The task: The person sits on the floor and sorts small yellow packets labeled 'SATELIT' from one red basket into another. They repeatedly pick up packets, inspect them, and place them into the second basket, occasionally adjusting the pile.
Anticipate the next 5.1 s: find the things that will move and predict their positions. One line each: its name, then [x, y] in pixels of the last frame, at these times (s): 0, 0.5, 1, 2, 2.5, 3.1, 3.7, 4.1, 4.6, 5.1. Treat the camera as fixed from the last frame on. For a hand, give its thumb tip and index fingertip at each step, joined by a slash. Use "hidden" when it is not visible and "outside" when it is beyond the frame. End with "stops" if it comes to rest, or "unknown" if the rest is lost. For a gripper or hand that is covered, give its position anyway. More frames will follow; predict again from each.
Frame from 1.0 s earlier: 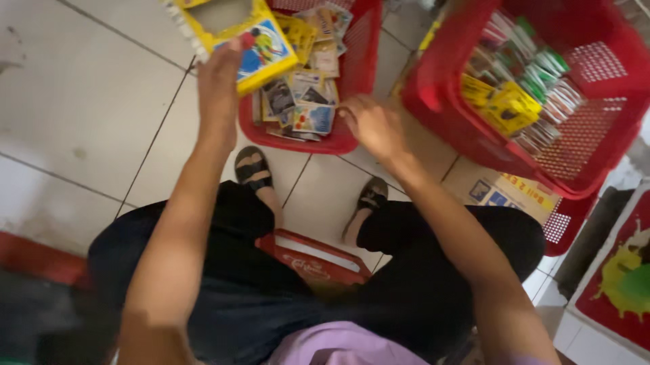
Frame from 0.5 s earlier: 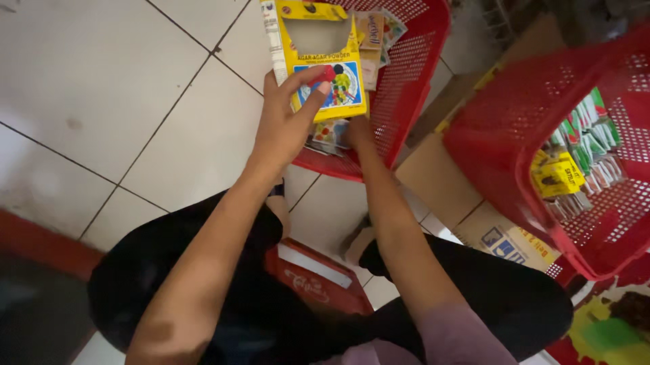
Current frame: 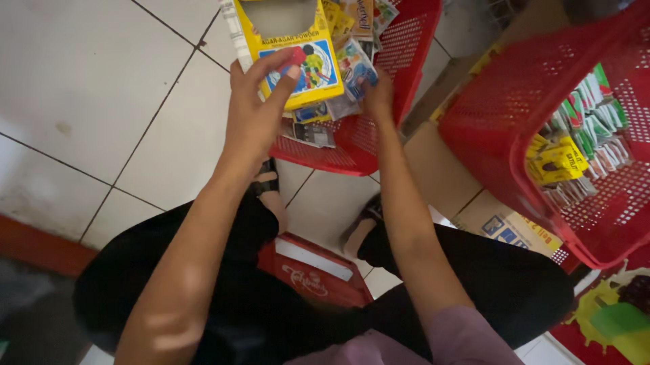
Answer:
yellow agar-agar powder display box: [287, 47] [285, 37] [293, 34] [306, 36] [286, 44] [329, 97] [345, 88] [347, 125] [355, 87] [363, 87]
stack of yellow SATELIT packets: hidden hidden hidden hidden [366, 78] [418, 105] [384, 128] [401, 136] [399, 126] [393, 143]
left hand: [294, 72]/[294, 55] [293, 65]/[294, 49] [301, 65]/[299, 49] [313, 68]/[309, 51] [299, 65]/[294, 56] [324, 87]/[326, 84] [357, 134]/[352, 124] [338, 104]/[357, 126] [352, 128]/[349, 122] [350, 122]/[348, 119]
right hand: [361, 81]/[365, 72] [329, 111]/[333, 98] [332, 114]/[327, 104] [306, 108]/[307, 102] [374, 105]/[377, 91] [447, 140]/[437, 110] [399, 148]/[400, 119] [443, 159]/[432, 155] [436, 162]/[433, 160] [436, 172]/[435, 173]

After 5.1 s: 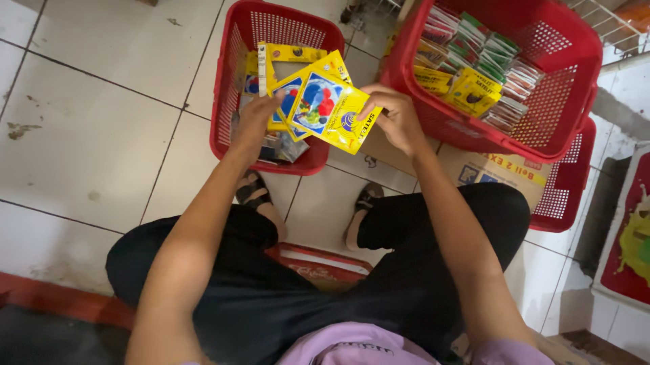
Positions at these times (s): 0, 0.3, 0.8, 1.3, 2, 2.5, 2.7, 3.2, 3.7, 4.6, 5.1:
yellow agar-agar powder display box: [284, 73] [285, 78] [222, 65] [259, 66] [281, 70] hidden hidden hidden [325, 38] stops
stack of yellow SATELIT packets: [323, 106] [326, 107] [277, 64] [302, 80] [312, 86] [309, 99] [307, 89] [296, 68] [296, 41] stops
single yellow SATELIT packet: hidden hidden [356, 80] [351, 84] [357, 82] [350, 88] [385, 67] [529, 85] [493, 104] [483, 111] [474, 114]
left hand: [283, 101]/[288, 104] [295, 110]/[291, 110] [258, 88]/[258, 84] [278, 96]/[283, 98] [293, 109]/[291, 106] [310, 119]/[306, 107] [300, 111]/[298, 105] [290, 85]/[289, 83] [295, 58]/[293, 49] stops
right hand: [366, 117]/[362, 116] [371, 108]/[364, 88] [368, 92]/[364, 82] [356, 93]/[364, 83] [363, 89]/[368, 76] [359, 95]/[361, 80] [403, 78]/[405, 66] [536, 95]/[541, 80] [505, 114]/[505, 107] [496, 119]/[499, 112] [481, 128]/[482, 119]

